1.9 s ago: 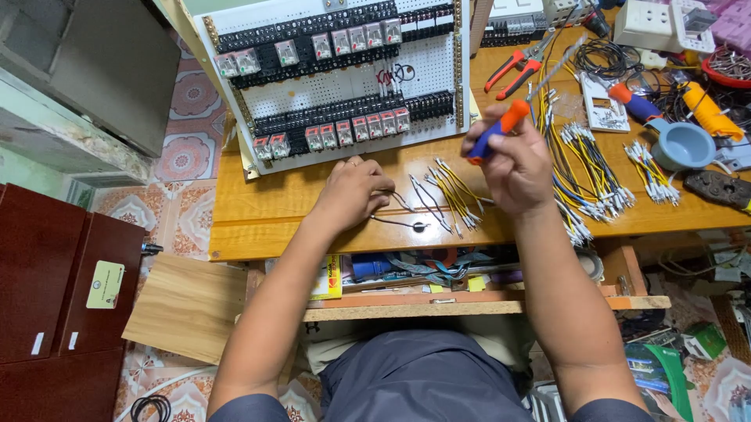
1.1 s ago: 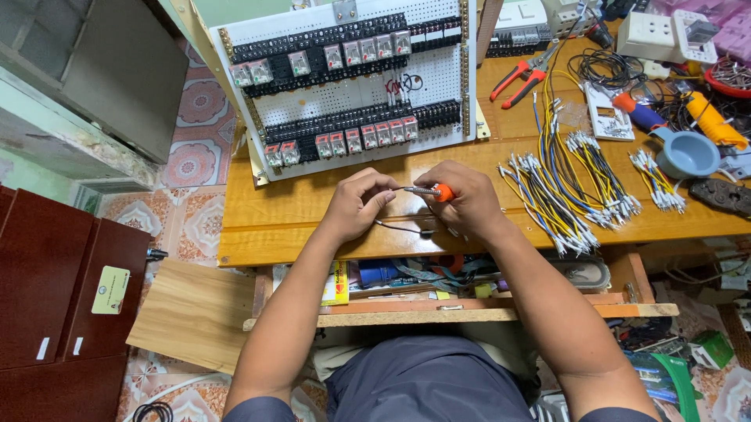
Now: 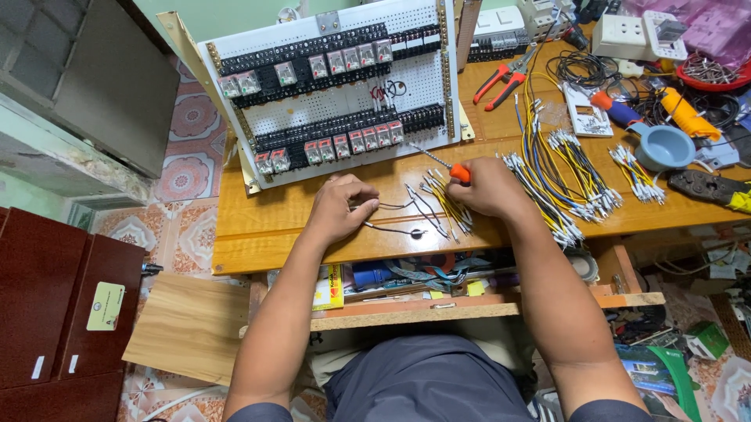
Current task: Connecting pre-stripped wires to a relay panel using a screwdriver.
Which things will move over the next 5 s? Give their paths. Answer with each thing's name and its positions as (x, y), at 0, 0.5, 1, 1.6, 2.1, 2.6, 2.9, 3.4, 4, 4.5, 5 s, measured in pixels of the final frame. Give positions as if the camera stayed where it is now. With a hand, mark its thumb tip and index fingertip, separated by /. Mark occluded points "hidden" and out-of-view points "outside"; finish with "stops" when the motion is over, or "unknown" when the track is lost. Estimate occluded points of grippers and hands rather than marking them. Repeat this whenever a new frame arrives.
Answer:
orange and blue screwdriver: (458, 171) (458, 178) (441, 186) (445, 188) (454, 178) (447, 180) (448, 181) (489, 154) (476, 168) (438, 195) (447, 183)
short yellow wire: hidden (426, 183) (408, 187) (406, 193) (400, 217) (409, 203) (405, 209) (431, 176) (416, 168) (405, 178) (415, 190)
left hand: (375, 203)/(377, 195) (423, 186)/(421, 164) (408, 175)/(411, 173) (409, 180)/(411, 180) (414, 191)/(421, 195) (416, 193)/(419, 191) (422, 198)/(428, 198) (414, 198)/(419, 195) (408, 189)/(412, 187) (410, 185)/(407, 176) (419, 194)/(416, 196)
right hand: (452, 190)/(466, 192) (432, 195)/(432, 195) (404, 193)/(404, 195) (402, 195)/(405, 194) (416, 179)/(414, 175) (415, 183)/(419, 188) (416, 181)/(421, 188) (460, 149)/(459, 153) (449, 160)/(441, 154) (421, 190)/(419, 188) (422, 183)/(427, 186)

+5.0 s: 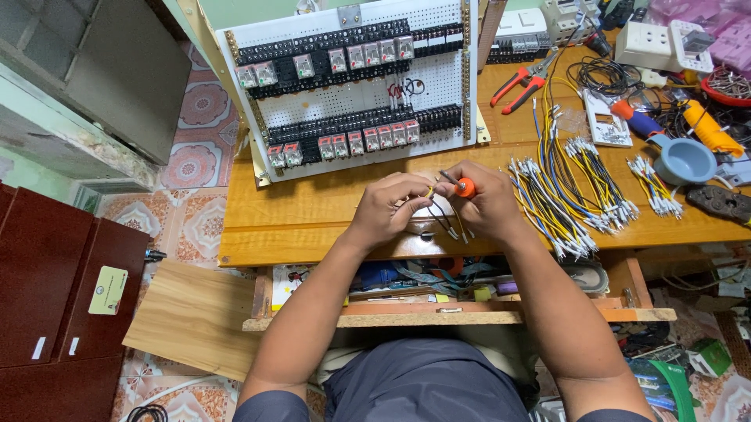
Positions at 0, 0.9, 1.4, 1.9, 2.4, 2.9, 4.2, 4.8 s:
short yellow wire: (431, 191) (434, 190) (425, 182) (426, 180) (429, 183) (425, 183) (379, 88) (375, 89)
left hand: (435, 196)/(432, 197) (430, 198)/(435, 193) (421, 183)/(423, 175) (421, 183)/(420, 174) (425, 185)/(426, 181) (418, 180)/(419, 176) (380, 91)/(380, 91) (372, 92)/(372, 88)
right hand: (438, 185)/(443, 188) (437, 186)/(443, 194) (434, 182)/(436, 178) (433, 184)/(430, 180) (440, 191)/(438, 191) (434, 184)/(433, 182) (442, 175)/(445, 173) (441, 179)/(443, 178)

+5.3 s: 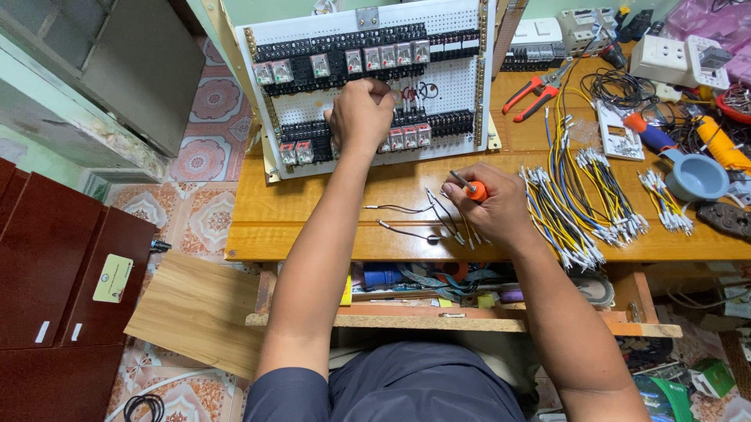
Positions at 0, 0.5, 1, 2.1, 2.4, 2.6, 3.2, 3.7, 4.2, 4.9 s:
orange and blue screwdriver: (474, 190) (471, 191) (472, 190) (471, 192) (471, 193) (471, 192) (467, 169) (433, 100) (415, 82) (404, 77)
left hand: (392, 95)/(391, 92) (396, 95)/(396, 96) (395, 96)/(397, 99) (395, 94)/(398, 97) (394, 95)/(398, 99) (394, 93)/(396, 97) (396, 93)/(399, 97) (395, 94)/(399, 96) (394, 94)/(399, 99) (396, 89)/(401, 104)
right hand: (448, 185)/(447, 183) (447, 186)/(449, 186) (445, 188)/(453, 187) (445, 191)/(451, 188) (444, 192)/(450, 189) (443, 192)/(451, 188) (457, 198)/(471, 164) (437, 102)/(448, 99) (421, 84)/(421, 80) (393, 80)/(389, 59)

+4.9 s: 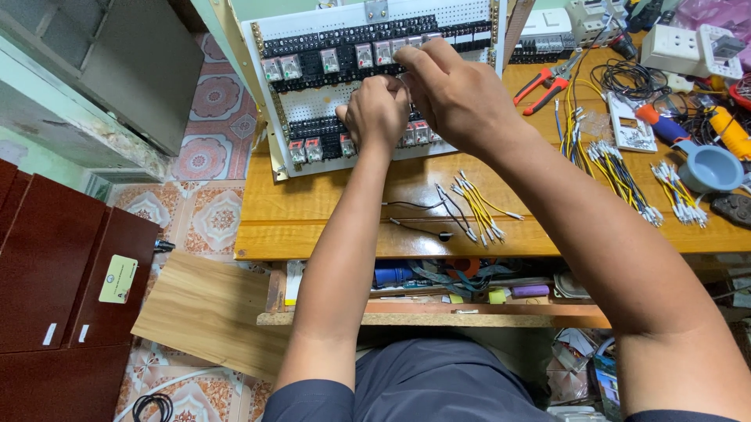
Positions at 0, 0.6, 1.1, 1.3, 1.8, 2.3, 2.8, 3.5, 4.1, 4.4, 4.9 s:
right hand: (406, 76)/(401, 54) (426, 87)/(402, 62) (434, 88)/(409, 70) (430, 79)/(409, 68) (432, 85)/(406, 65) (418, 77)/(421, 69) (415, 71)/(415, 59) (429, 88)/(422, 68) (405, 82)/(421, 56) (397, 79)/(429, 63) (418, 74)/(414, 45)

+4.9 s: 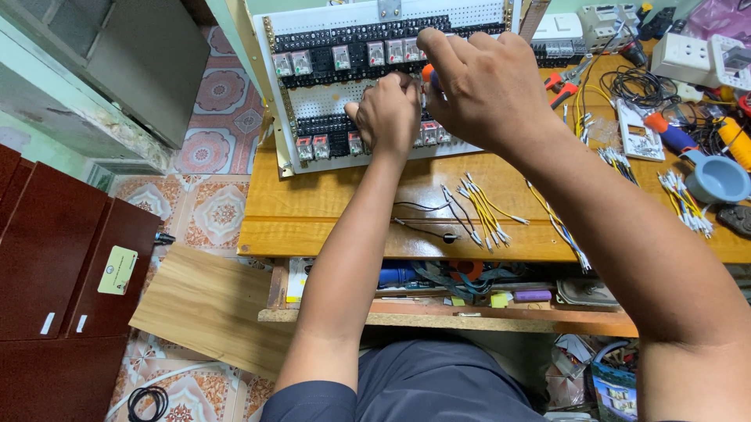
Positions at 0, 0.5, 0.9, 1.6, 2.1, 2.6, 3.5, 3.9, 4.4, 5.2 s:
orange and blue screwdriver: (428, 73) (427, 73) (439, 70) (519, 123) (521, 139) (520, 139) (514, 142) (512, 143) stops
left hand: (412, 78)/(417, 93) (417, 74)/(417, 92) (423, 85)/(419, 91) (414, 88)/(414, 85) (415, 96)/(414, 86) (411, 96)/(414, 87) (414, 95)/(413, 88) (410, 94)/(409, 92) (408, 90)/(413, 88) (413, 96)/(413, 87)
right hand: (434, 74)/(432, 44) (426, 73)/(435, 62) (436, 74)/(455, 66) (548, 126)/(553, 122) (547, 142)/(551, 141) (544, 142)/(548, 141) (535, 143)/(540, 143) (533, 145)/(538, 143) (531, 145)/(538, 144) (526, 148)/(533, 146)

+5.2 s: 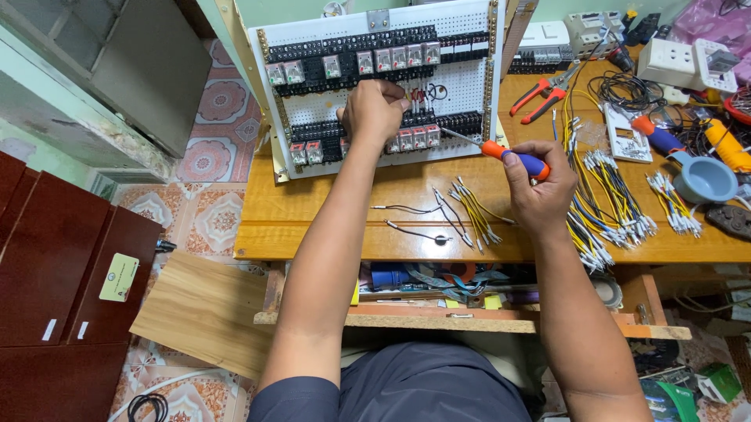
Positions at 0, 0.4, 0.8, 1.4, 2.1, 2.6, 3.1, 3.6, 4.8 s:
orange and blue screwdriver: (493, 149) (491, 150) (491, 150) (490, 150) (489, 151) (489, 151) (449, 129) (433, 128) (428, 130)
right hand: (511, 150)/(519, 149) (510, 151)/(517, 150) (510, 151)/(516, 150) (506, 157)/(515, 154) (506, 157)/(516, 155) (505, 158)/(516, 155) (455, 141)/(468, 134) (436, 137)/(441, 128) (433, 142)/(433, 129)

